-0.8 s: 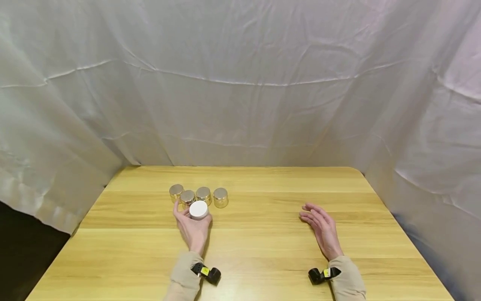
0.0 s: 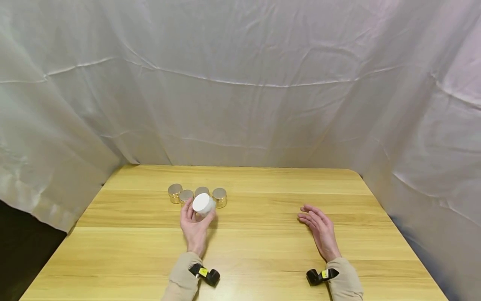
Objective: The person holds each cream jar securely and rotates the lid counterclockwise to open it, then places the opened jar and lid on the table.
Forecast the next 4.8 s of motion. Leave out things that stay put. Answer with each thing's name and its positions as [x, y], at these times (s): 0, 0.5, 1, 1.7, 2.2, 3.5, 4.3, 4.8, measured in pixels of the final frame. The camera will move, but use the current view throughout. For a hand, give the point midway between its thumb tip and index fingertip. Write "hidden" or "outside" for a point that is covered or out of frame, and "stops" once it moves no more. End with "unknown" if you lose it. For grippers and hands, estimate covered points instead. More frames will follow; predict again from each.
white cream jar: [205, 207] [215, 211] [231, 217] [247, 223] [248, 224] [249, 229] stops
white jar lid: [201, 202] [218, 206] [230, 209] [250, 214] [251, 217] [255, 221] stops
left hand: [205, 205] [221, 209] [231, 211] [243, 212] [244, 213] [248, 216] stops
right hand: [309, 209] [308, 209] [308, 209] [306, 210] [278, 212] [249, 223] stops

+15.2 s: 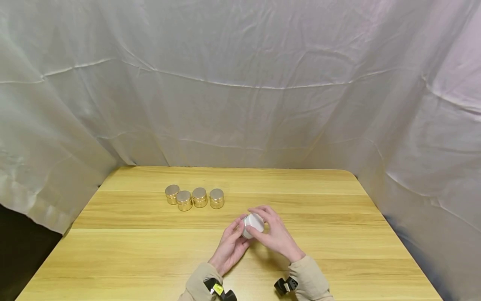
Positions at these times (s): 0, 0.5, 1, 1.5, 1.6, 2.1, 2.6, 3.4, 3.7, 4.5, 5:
white jar lid: [256, 222] [255, 223] [256, 223] [273, 219] [277, 217] [282, 211] [283, 211] [288, 210] [291, 210] stops
left hand: [248, 218] [248, 218] [247, 218] [246, 218] [247, 218] [250, 222] [252, 224] [253, 225] [253, 225] [252, 225] [257, 228]
right hand: [249, 220] [250, 219] [252, 223] [275, 217] [279, 214] [284, 210] [284, 210] [290, 209] [292, 208] [295, 207] [302, 211]

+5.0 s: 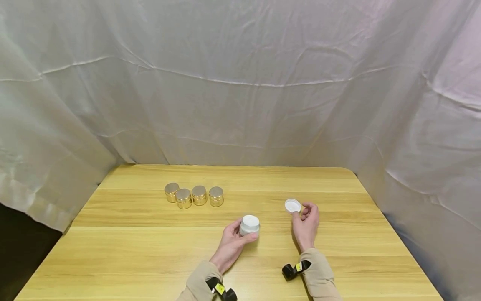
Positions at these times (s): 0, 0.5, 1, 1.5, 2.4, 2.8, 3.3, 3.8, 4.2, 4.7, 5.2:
white cream jar: [250, 227] [261, 223] [273, 208] stops
gold cream jar: [216, 196] [216, 196] [216, 196] [216, 196] [216, 196] [216, 196] [216, 196] [217, 196] [221, 206] [224, 209] [232, 210]
left hand: [256, 226] [266, 221] [277, 207] [279, 204] [228, 205] [218, 203] [217, 196] [218, 195] [223, 203] [225, 209] [233, 213]
right hand: [301, 209] [306, 208] [305, 208] [304, 208] [286, 211] [277, 218] stops

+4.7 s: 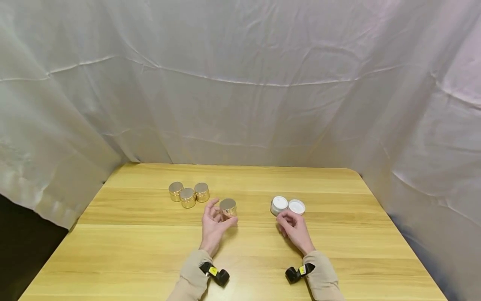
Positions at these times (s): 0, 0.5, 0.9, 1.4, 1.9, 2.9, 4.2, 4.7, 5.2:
gold cream jar: [228, 209] [236, 210] [240, 211] [246, 215] [250, 221] stops
left hand: [229, 209] [237, 213] [241, 213] [243, 212] [248, 217] stops
right hand: [278, 219] [280, 218] [280, 219] [264, 217] [251, 221] stops

